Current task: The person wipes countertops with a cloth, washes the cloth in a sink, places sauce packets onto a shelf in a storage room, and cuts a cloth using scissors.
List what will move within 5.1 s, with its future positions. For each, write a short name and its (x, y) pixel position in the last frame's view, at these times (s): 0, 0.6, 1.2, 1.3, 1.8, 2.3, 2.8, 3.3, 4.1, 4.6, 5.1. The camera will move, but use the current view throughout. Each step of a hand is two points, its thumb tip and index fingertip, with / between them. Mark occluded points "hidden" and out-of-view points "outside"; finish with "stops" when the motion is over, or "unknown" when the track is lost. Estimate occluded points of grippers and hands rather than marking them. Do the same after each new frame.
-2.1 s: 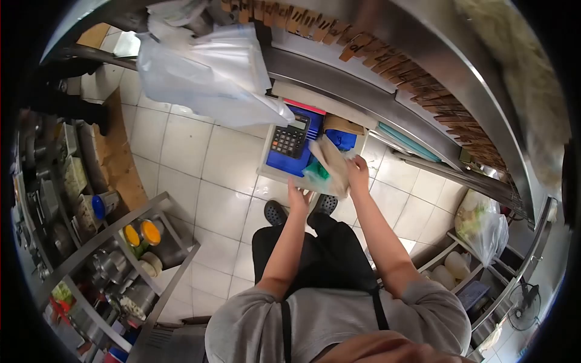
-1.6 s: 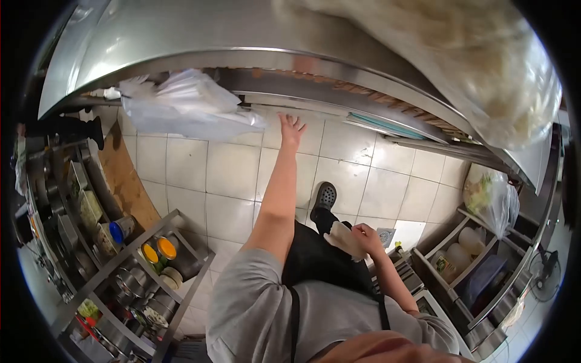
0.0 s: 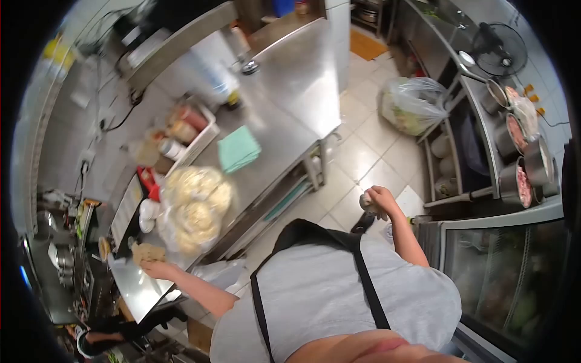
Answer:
beige cloth: (369, 203) (419, 117) (417, 48) (417, 36) (389, 3) outside outside outside outside stops
yellow-tan rag: (148, 254) (399, 88) (399, 33) (398, 24) (382, 8) outside outside outside outside outside outside
left hand: (144, 252)/(143, 248) (393, 67)/(393, 69) (390, 17)/(390, 20) (389, 13)/(388, 16) (378, 14)/(378, 14) outside outside outside outside outside outside
right hand: (367, 188)/(367, 191) (418, 91)/(408, 90) (420, 37)/(418, 38) (420, 26)/(418, 27) outside outside outside outside outside outside outside

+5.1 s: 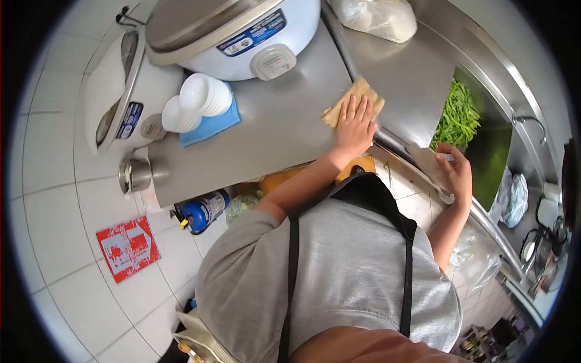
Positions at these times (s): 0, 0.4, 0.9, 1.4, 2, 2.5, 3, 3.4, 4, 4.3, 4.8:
beige cloth: (430, 169) (494, 222) (524, 169) (526, 144) (517, 159) (525, 166) (524, 164) (527, 159) (524, 156) (523, 158) (522, 160)
yellow-tan rag: (353, 103) (300, 109) stops
left hand: (372, 122)/(367, 100) (310, 102)/(305, 92) (471, 134)/(469, 129) (510, 147)/(508, 146) (520, 150)/(515, 151) (528, 166)/(526, 160) (525, 154)/(525, 148) (523, 158)/(520, 149) (536, 155)/(533, 152) (530, 148)/(528, 149) (524, 151)/(523, 156)
right hand: (438, 154)/(441, 147) (515, 200)/(516, 198) (533, 157)/(535, 152) (533, 134)/(533, 128) (526, 148)/(525, 148) (530, 156)/(529, 151) (529, 153)/(528, 151) (536, 151)/(534, 149) (530, 149)/(525, 144) (529, 156)/(523, 150) (531, 153)/(524, 156)

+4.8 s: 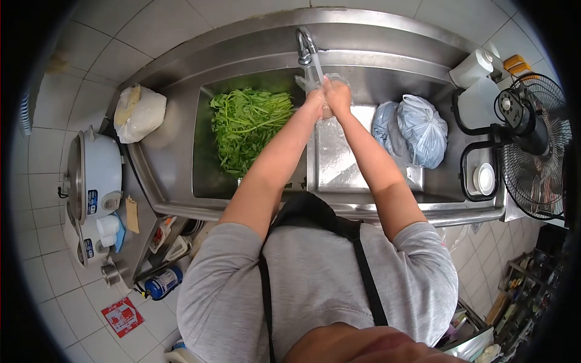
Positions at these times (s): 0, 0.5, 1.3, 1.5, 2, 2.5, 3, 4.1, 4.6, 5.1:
beige cloth: (327, 95) (332, 108) (333, 90) (344, 98) (361, 111) (356, 99) (343, 141) (465, 326) (491, 326) (496, 320)
left hand: (325, 80)/(333, 86) (335, 91)/(333, 91) (320, 82)/(322, 78) (351, 111)/(351, 92) (380, 105)/(380, 105) (372, 104)/(368, 108) (356, 150)/(347, 146) (475, 319)/(475, 310) (507, 315)/(498, 323) (510, 308)/(505, 307)
right hand: (322, 76)/(325, 87) (325, 39)/(322, 39) (336, 91)/(338, 84) (339, 98)/(343, 93) (339, 70)/(330, 64) (335, 66)/(339, 80) (342, 114)/(343, 125) (472, 339)/(473, 333) (487, 345)/(490, 335) (489, 340)/(488, 338)

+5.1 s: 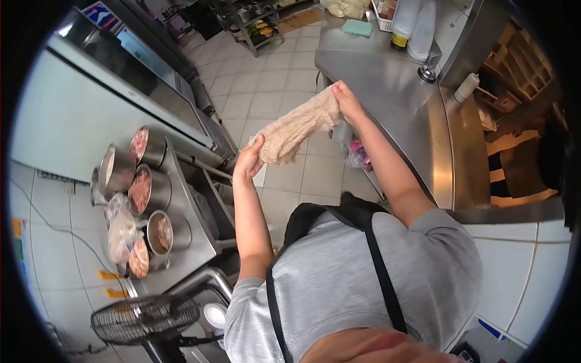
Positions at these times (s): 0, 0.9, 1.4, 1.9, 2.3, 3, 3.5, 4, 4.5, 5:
beige cloth: (298, 125) (270, 24) outside outside outside outside outside outside outside outside
left hand: (261, 132)/(271, 130) (242, 21)/(246, 19) outside outside outside outside outside outside outside outside
right hand: (332, 85)/(330, 88) (299, 18)/(297, 15) outside outside outside outside outside outside outside outside

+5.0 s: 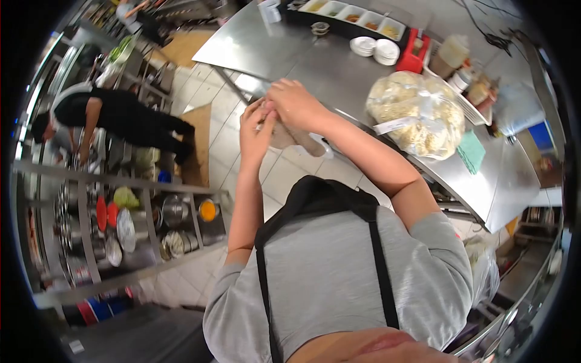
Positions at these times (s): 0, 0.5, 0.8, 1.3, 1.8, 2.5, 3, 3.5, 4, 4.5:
beige cloth: (290, 132) (345, 67) (357, 64) (327, 62) (328, 64) (350, 72) (349, 77) (341, 63) (333, 58) (336, 53)
left hand: (277, 112)/(271, 103) (328, 50)/(321, 46) (328, 36)/(329, 30) (313, 54)/(309, 55) (311, 35)/(311, 36) (333, 47)/(328, 53) (328, 60)/(322, 57) (322, 52)/(316, 50) (318, 49)/(312, 48) (324, 44)/(319, 45)
right hand: (275, 106)/(275, 100) (330, 38)/(332, 37) (341, 35)/(338, 39) (327, 27)/(323, 33) (329, 20)/(330, 26) (374, 25)/(372, 24) (395, 7)/(397, 7) outside outside outside

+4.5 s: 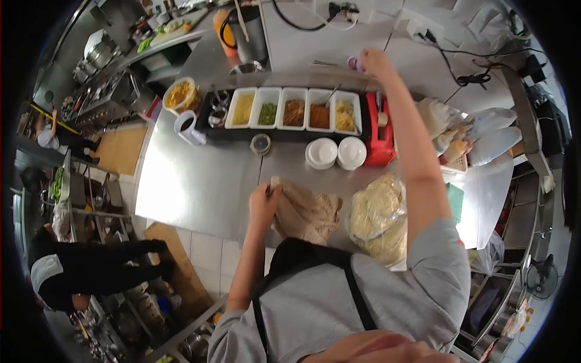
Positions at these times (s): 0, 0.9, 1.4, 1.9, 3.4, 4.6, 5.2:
beige cloth: (306, 213) (274, 238) (274, 238) (274, 238) (283, 233) (285, 229) (287, 228)
purple-handled scissors: (350, 64) (351, 121) (278, 221) (277, 196) (270, 212) (278, 207) (280, 207)
left hand: (279, 186)/(273, 186) (261, 234)/(261, 231) (268, 214)/(280, 206) (248, 205)/(266, 198) (256, 198)/(255, 195) (263, 211)/(260, 210) (257, 214)/(254, 212)
right hand: (360, 58)/(360, 57) (365, 121)/(368, 110) (287, 244)/(288, 215) (281, 214)/(280, 192) (276, 216)/(277, 207) (279, 219)/(285, 206) (280, 214)/(282, 203)

